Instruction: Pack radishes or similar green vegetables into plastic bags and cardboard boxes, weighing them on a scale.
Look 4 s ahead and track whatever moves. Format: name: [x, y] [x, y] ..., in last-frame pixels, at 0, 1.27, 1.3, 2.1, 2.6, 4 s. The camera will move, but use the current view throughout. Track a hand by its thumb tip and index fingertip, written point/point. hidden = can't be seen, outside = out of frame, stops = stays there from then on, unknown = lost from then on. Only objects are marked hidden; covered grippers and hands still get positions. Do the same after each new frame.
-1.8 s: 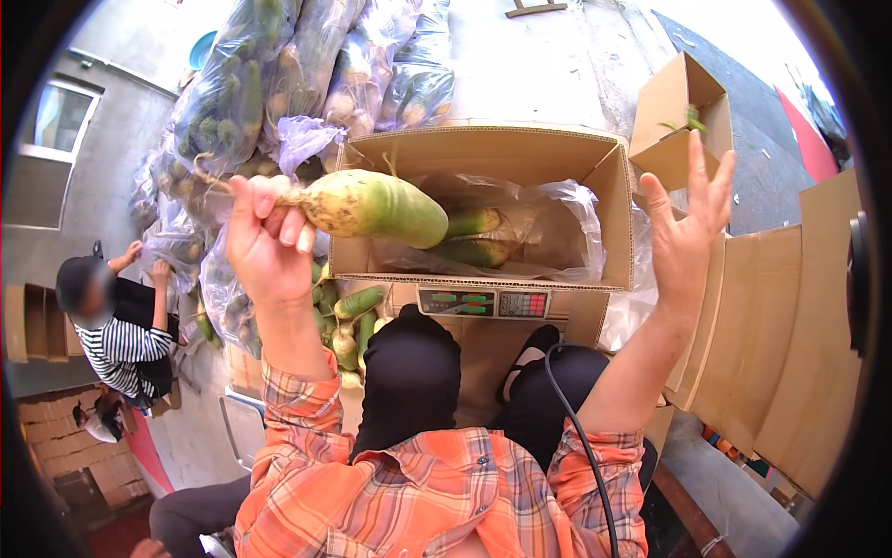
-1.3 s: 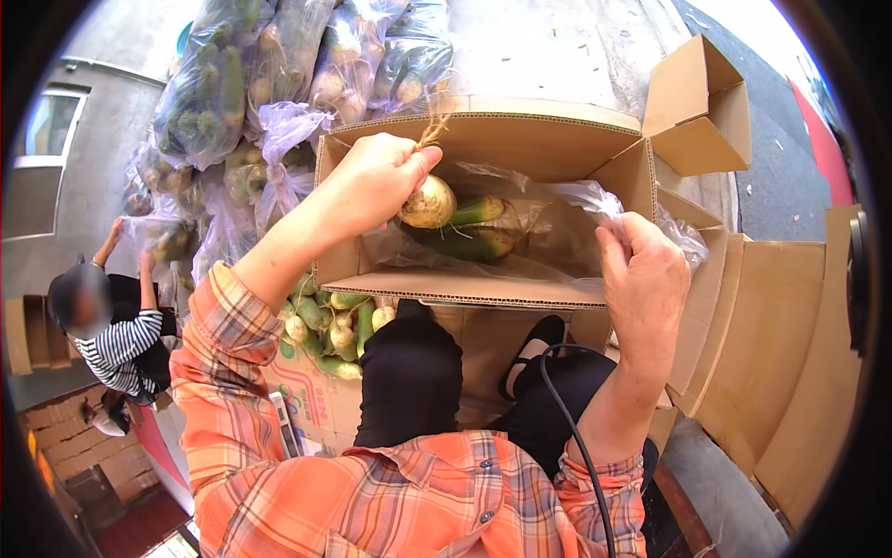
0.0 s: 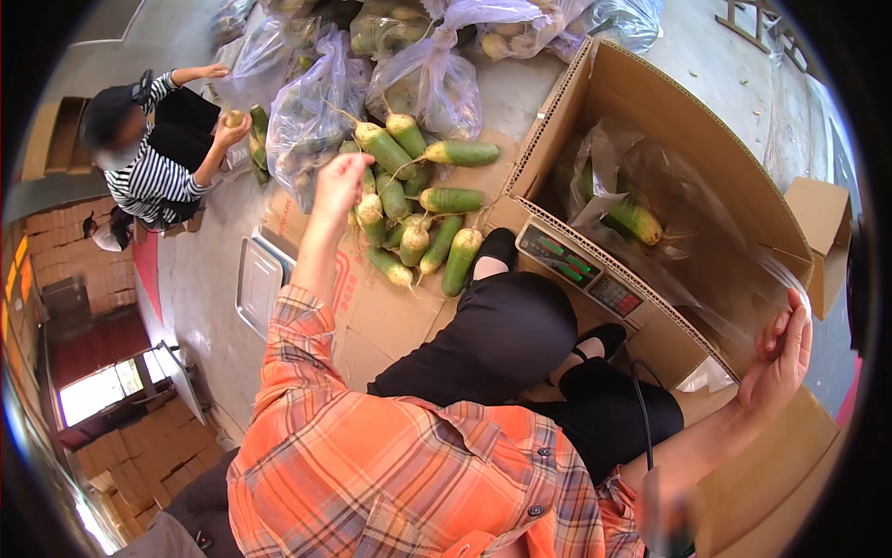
green radish with yellowish end: [385, 149] [420, 82] [420, 75] [578, 136] [642, 176] [642, 176]
plump green radish: hidden hidden hidden hidden [400, 146] [639, 162]
clear plastic bag: [662, 230] [732, 269] [734, 272] [724, 267] [675, 228] [697, 252]
left hand: [366, 159]/[375, 164] [281, 60]/[308, 90] [227, 46]/[262, 86] [652, 205]/[640, 190] [433, 8]/[449, 12] outside/[429, 7]
right hand: [803, 315]/[794, 291] [797, 305]/[788, 284] [796, 302]/[787, 281] [791, 305]/[782, 281] [798, 306]/[790, 278] [788, 293]/[781, 266]

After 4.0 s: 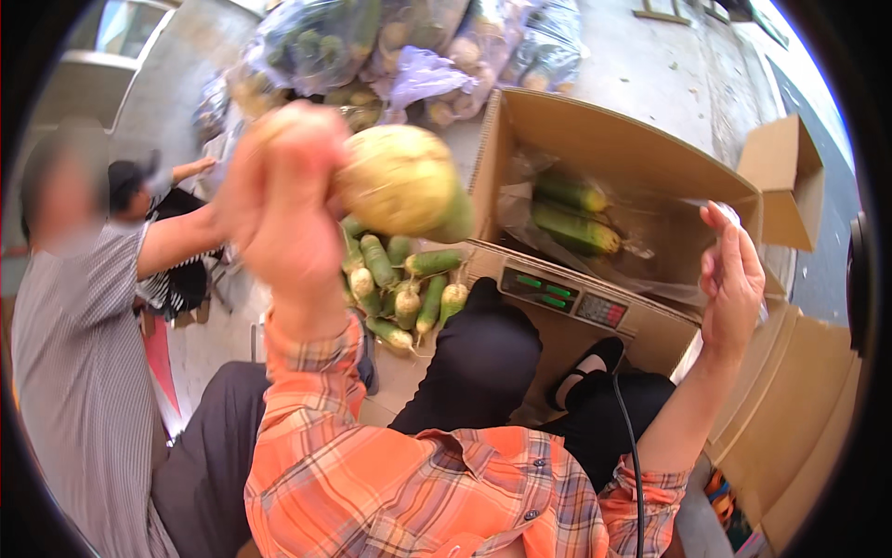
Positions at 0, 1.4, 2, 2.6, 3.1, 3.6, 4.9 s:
plump green radish: [404, 181] hidden [575, 200] stops
long green radish with pale end: hidden hidden hidden hidden hidden [355, 287] [350, 242]
clear plastic bag: [613, 230] [653, 250] [629, 236] [627, 235] [617, 235] stops
left hand: [288, 138]/[322, 137] [617, 224]/[620, 218] [578, 185]/[580, 181] [495, 217]/[498, 206] [559, 149]/[521, 133] [368, 207]/[370, 201] [362, 273]/[362, 275]
right hand: [731, 227]/[717, 208] [733, 215]/[717, 196] [732, 221]/[719, 199] [729, 222]/[716, 202] [777, 244]/[764, 213] [755, 229]/[750, 205] [758, 233]/[757, 212]

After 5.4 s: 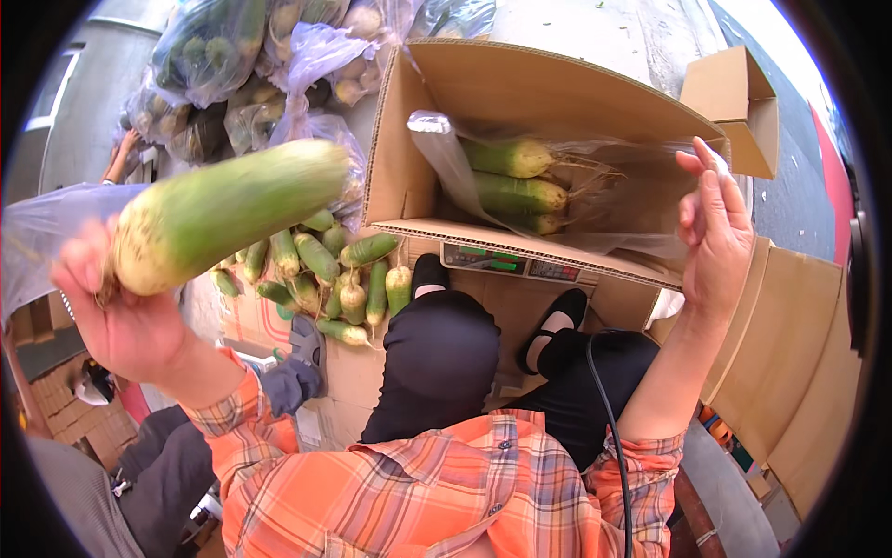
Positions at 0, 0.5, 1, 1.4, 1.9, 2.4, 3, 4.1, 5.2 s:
long green radish with pale end: [230, 212] [393, 187] [503, 184] stops
green and cream radish: [399, 290] [399, 290] [399, 290] [399, 290] [407, 296] [361, 298] [473, 157] hidden hidden
clear plastic bag: [551, 186] [599, 196] [574, 203] [544, 192] [553, 196] [548, 186] [589, 185] [558, 206] [566, 162]
left hand: [60, 271]/[93, 294] [539, 169]/[532, 167] [577, 150]/[567, 144] [351, 264]/[359, 267] [410, 256]/[400, 260] [331, 302]/[338, 305] [158, 102]/[192, 154] [573, 126]/[560, 97] [304, 292]/[294, 295]
right hand: [714, 175]/[703, 146] [709, 174]/[697, 145] [708, 174]/[696, 144] [722, 177]/[711, 147] [718, 178]/[710, 151] [714, 180]/[705, 149] [703, 184]/[695, 152] [702, 182]/[695, 148] [706, 149]/[705, 125]

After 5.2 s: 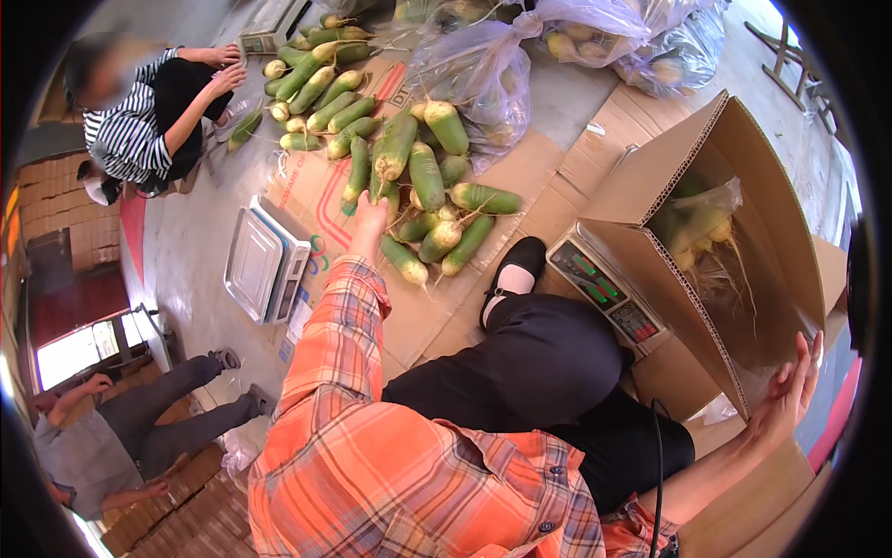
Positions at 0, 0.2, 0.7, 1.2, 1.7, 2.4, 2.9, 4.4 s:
large green radish with long root: [394, 144] [393, 148] [385, 176] [385, 176] [388, 179] [368, 168] [316, 221] [280, 329]
small green radish: [404, 259] [404, 259] [402, 262] [420, 271] stops
clear plastic bag: [725, 272] [726, 273] [730, 270] [732, 272] [743, 279] [734, 281] [720, 273] [720, 273]
left hand: [382, 199]/[368, 195] [393, 195]/[391, 204] [419, 304]/[418, 317] [440, 306]/[434, 311] [395, 229]/[395, 233] [361, 206]/[366, 217] [231, 258]/[244, 282] [104, 388]/[130, 385]
right hand: [810, 355]/[817, 334] [810, 357]/[818, 337] [810, 352]/[818, 334] [811, 355]/[819, 334] [811, 360]/[818, 342] [812, 371]/[813, 357] [747, 436]/[753, 410] [464, 264]/[436, 249]

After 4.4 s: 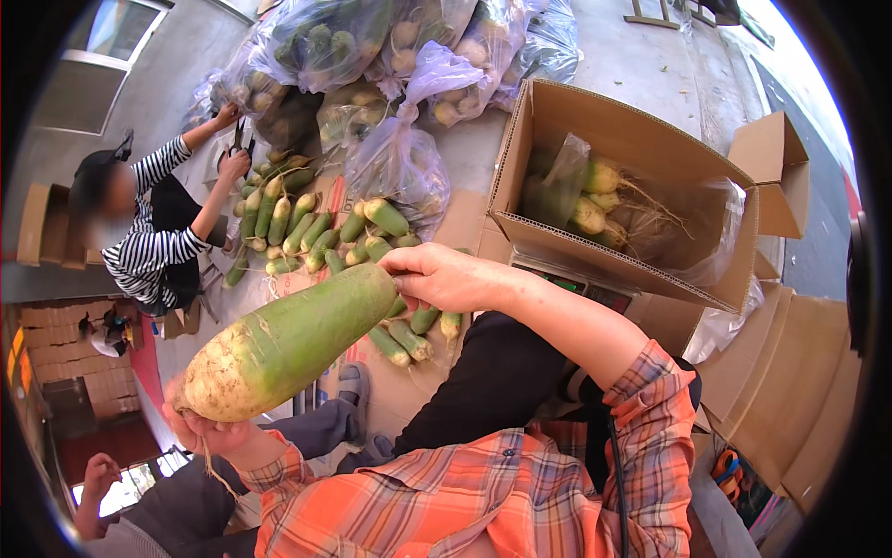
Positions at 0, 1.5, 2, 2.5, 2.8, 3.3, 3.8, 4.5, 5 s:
large green radish with long root: [286, 343] [458, 262] [689, 203] [682, 236] [652, 248] [636, 258] stops
tapered green radish: [386, 258] [386, 258] [386, 258] [386, 258] [386, 258] [386, 258] [386, 258] [406, 292] [386, 268]
clear plastic bag: [634, 216] [640, 220] [667, 241] [648, 243] [646, 225] [637, 226] [618, 226] [622, 223] [625, 223]
left hand: [159, 408]/[182, 405] [187, 317]/[234, 347] [692, 179]/[670, 196] [699, 229]/[678, 235] [644, 260]/[633, 257] [614, 269]/[608, 260] [498, 155]/[509, 153] [413, 330]/[406, 338] [348, 305]/[349, 324]
right hand: [393, 283]/[376, 282] [717, 218]/[733, 224] [738, 223]/[723, 215] [737, 220]/[724, 205] [737, 218]/[724, 202] [735, 213]/[722, 194] [738, 216]/[725, 196] [736, 214]/[725, 195] [731, 212]/[721, 194]

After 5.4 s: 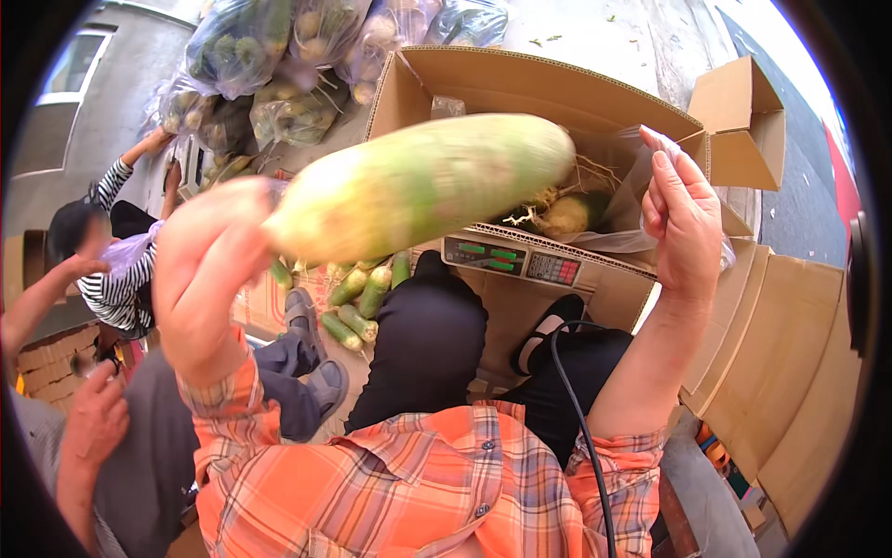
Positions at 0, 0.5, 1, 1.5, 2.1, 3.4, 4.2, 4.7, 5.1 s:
tapered green radish: [418, 184] [522, 175] [565, 174] stops
slender green radish: [398, 282] [398, 282] [398, 282] [398, 282] [398, 285] [508, 161] [592, 195] [592, 195] hidden
clear plastic bag: [578, 195] [567, 196] [530, 188] [537, 169] [555, 164] [586, 191] [561, 202] [541, 183] [559, 163]
left hand: [255, 225]/[266, 257] [562, 173]/[555, 173] [360, 212]/[371, 202] [335, 327]/[337, 332] [404, 339]/[406, 336] [412, 118]/[408, 160] [597, 173]/[585, 154] [303, 281]/[309, 279] [362, 350]/[365, 353]
right hand: [657, 154]/[644, 135] [658, 152]/[645, 130] [661, 151]/[646, 132] [678, 153]/[669, 134] [669, 143]/[667, 128] [655, 155]/[642, 136] [651, 148]/[639, 136] [654, 151]/[650, 169] [683, 161]/[677, 146]

